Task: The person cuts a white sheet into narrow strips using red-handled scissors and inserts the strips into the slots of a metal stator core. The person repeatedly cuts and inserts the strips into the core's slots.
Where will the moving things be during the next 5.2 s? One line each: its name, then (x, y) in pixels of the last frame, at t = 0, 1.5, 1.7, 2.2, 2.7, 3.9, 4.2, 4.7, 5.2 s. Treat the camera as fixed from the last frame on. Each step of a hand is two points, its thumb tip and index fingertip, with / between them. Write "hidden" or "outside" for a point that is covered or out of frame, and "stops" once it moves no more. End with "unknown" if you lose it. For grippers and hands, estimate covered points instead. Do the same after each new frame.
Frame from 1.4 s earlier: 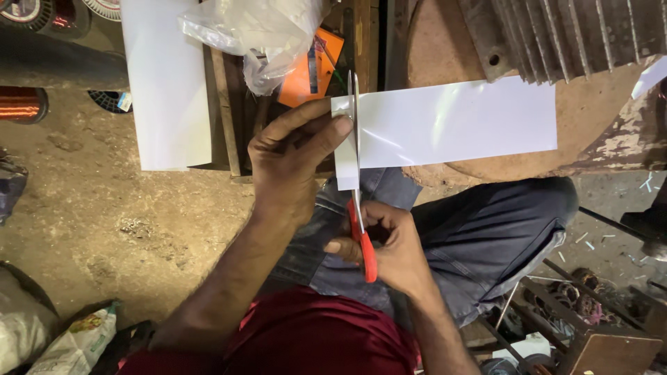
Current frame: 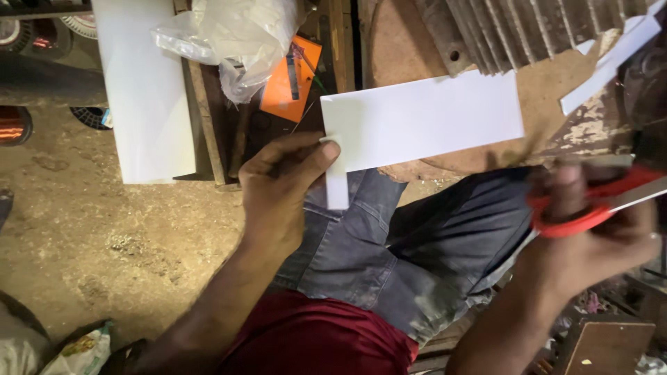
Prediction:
red-handled scissors: (610, 200) (355, 218) (355, 216) (357, 213) (359, 214) (357, 201) (356, 200) (357, 208) (558, 190)
short white template strip: (336, 177) (343, 164) (344, 164) (346, 164) (344, 157) (344, 151) (344, 151) (339, 149) (355, 202)
left hand: (328, 150)/(320, 137) (343, 143)/(331, 111) (342, 142)/(331, 110) (345, 141)/(332, 108) (341, 132)/(330, 109) (340, 125)/(328, 98) (339, 126)/(327, 99) (323, 129)/(312, 103) (352, 187)/(343, 170)
right hand: (567, 171)/(583, 171) (328, 270)/(343, 245) (328, 269)/(345, 245) (328, 260)/(349, 253) (331, 260)/(352, 254) (330, 246)/(350, 238) (329, 243)/(350, 240) (328, 252)/(356, 251) (484, 191)/(506, 186)

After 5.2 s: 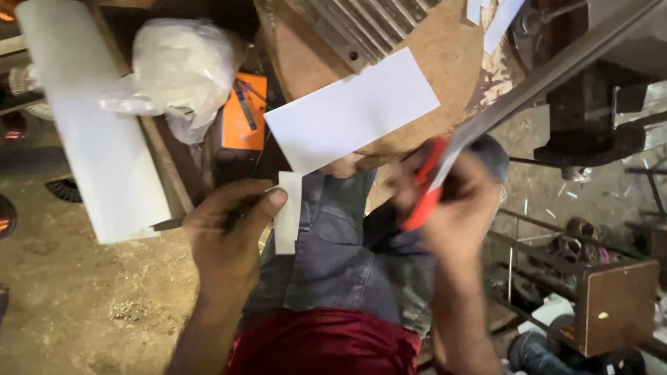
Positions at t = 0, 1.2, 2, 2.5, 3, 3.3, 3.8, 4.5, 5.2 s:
red-handled scissors: (453, 151) (305, 150) (444, 188) (360, 248) (357, 229) (349, 230) (346, 225) (344, 221) (337, 214)
white sheet: (352, 111) (352, 111) (345, 148) (409, 128) (448, 133) (453, 131) (449, 128) (413, 111) (412, 123)
short white template strip: (287, 213) (261, 220) (285, 190) (317, 182) (336, 191) (339, 189) (337, 190) (332, 183) (328, 181)
left hand: (279, 200)/(268, 186) (255, 204)/(247, 190) (280, 171)/(270, 154) (313, 161)/(304, 138) (330, 167)/(319, 127) (334, 166)/(320, 129) (331, 166)/(317, 124) (327, 160)/(307, 114) (323, 156)/(308, 120)
right hand: (392, 171)/(411, 160) (319, 168)/(327, 137) (394, 204)/(405, 193) (360, 322)/(347, 278) (339, 313)/(335, 247) (320, 301)/(336, 258) (315, 287)/(342, 267) (315, 279)/(345, 265) (314, 278)/(332, 252)

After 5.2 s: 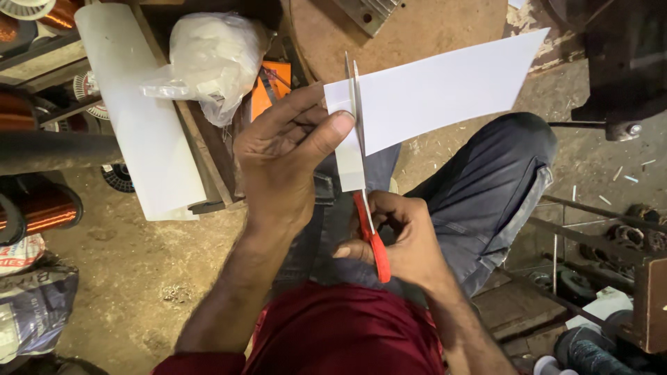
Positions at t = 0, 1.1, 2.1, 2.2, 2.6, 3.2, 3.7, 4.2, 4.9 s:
red-handled scissors: (363, 193) (415, 141) (349, 103) (357, 98) (375, 102) (416, 207) (385, 189) (382, 190) (380, 192)
white sheet: (436, 92) (402, 85) (378, 100) (376, 101) (376, 103) (456, 78) (475, 46) (489, 47) (456, 37)
short white template strip: (348, 151) (345, 189) (330, 163) (331, 158) (326, 151) (354, 150) (357, 145) (364, 149) (361, 149)
left hand: (342, 126)/(328, 90) (339, 168)/(333, 151) (316, 147)/(310, 130) (318, 144)/(313, 132) (321, 128)/(316, 116) (346, 121)/(335, 92) (349, 114)/(325, 59) (355, 122)/(328, 62) (352, 121)/(325, 74)
right hand: (339, 255)/(358, 231) (366, 192)/(377, 172) (381, 135)/(394, 109) (384, 137)/(392, 106) (390, 133)/(400, 104) (397, 270)/(384, 215) (362, 282)/(358, 219) (350, 266)/(365, 221) (350, 255)/(377, 234)

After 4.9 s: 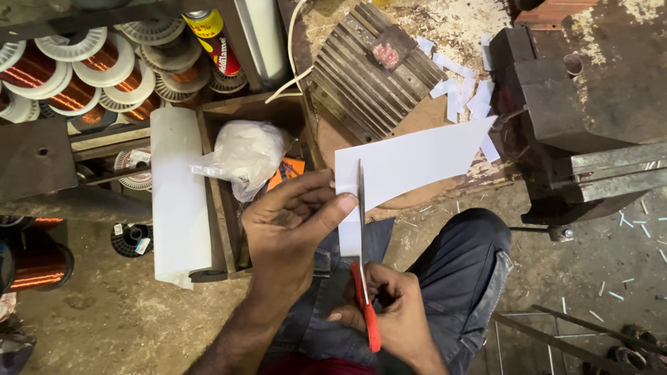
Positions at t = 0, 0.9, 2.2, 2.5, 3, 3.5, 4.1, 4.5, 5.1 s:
red-handled scissors: (362, 266) (356, 255) (449, 200) (403, 194) (367, 207) (478, 272) (360, 281) (355, 277) (353, 278)
white sheet: (412, 165) (412, 178) (373, 191) (373, 191) (367, 214) (379, 212) (390, 201) stops
short white template strip: (349, 223) (346, 222) (331, 251) (320, 257) (332, 241) (332, 240) (337, 234) stops
cut white strip: hidden hidden (394, 215) (470, 120) hidden hidden hidden hidden hidden
left hand: (345, 204)/(332, 175) (340, 198)/(331, 169) (328, 237)/(322, 216) (317, 240)/(315, 230) (325, 226)/(321, 217) (328, 224)/(322, 210) (333, 218)/(326, 198) (333, 219)/(326, 200) (334, 218)/(324, 194)
right hand: (332, 316)/(356, 301) (329, 311)/(352, 287) (411, 208)/(423, 205) (403, 194)/(414, 175) (372, 230)/(381, 215) (450, 285)/(444, 267) (336, 341)/(342, 299) (326, 340)/(335, 294) (323, 333)/(339, 305)

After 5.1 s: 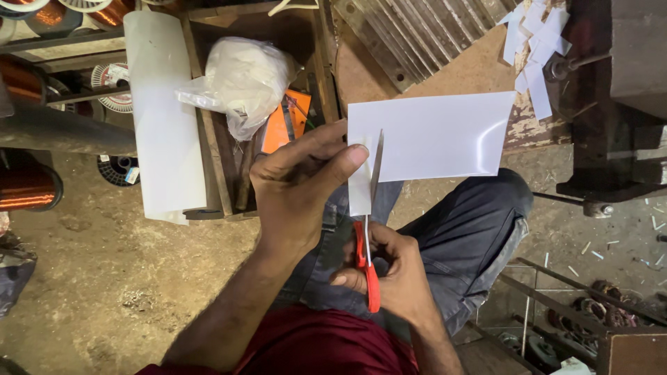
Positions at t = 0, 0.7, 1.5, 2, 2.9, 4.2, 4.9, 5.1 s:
red-handled scissors: (367, 224) (365, 220) (362, 212) (358, 205) (474, 116) (495, 155) (381, 238) (376, 240)
white sheet: (427, 138) (426, 130) (417, 138) (411, 133) (411, 133) (387, 159) (415, 155) (419, 157)
short white template strip: (359, 180) (357, 178) (358, 181) (353, 172) (333, 204) (348, 183) (360, 184) (362, 188)
left hand: (355, 158)/(344, 126) (354, 154)/(343, 117) (356, 160)/(342, 124) (350, 153)/(340, 123) (332, 186)/(328, 173) (346, 165)/(339, 152) (355, 162)/(348, 138) (357, 166)/(350, 140)
right hand: (333, 282)/(350, 251) (334, 271)/(356, 260) (334, 255)/(353, 242) (332, 243)/(352, 243) (460, 138)/(477, 113) (434, 169)/(454, 157) (368, 303)/(356, 252) (353, 304)/(351, 253)

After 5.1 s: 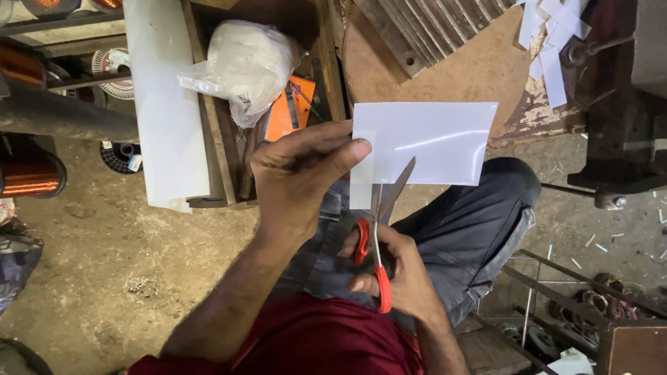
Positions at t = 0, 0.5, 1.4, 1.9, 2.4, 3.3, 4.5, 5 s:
red-handled scissors: (375, 227) (369, 222) (365, 221) (365, 216) (365, 197) (539, 128) (465, 148) (399, 222)
white sheet: (421, 143) (418, 144) (415, 137) (412, 132) (411, 124) (416, 114) (386, 141) (409, 138)
short white template strip: (362, 174) (361, 176) (360, 176) (362, 172) (364, 160) (369, 175) (348, 171) (362, 173)
left hand: (357, 151)/(350, 124) (358, 154)/(345, 123) (358, 153)/(345, 120) (359, 149)/(346, 115) (361, 140)/(351, 108) (365, 162)/(360, 139) (347, 152)/(342, 138) (359, 152)/(353, 131)
right hand: (352, 291)/(350, 240) (338, 286)/(347, 233) (334, 272)/(356, 256) (335, 266)/(355, 253) (340, 242)/(360, 235) (476, 135)/(489, 140) (408, 169)/(433, 151) (382, 282)/(366, 233)

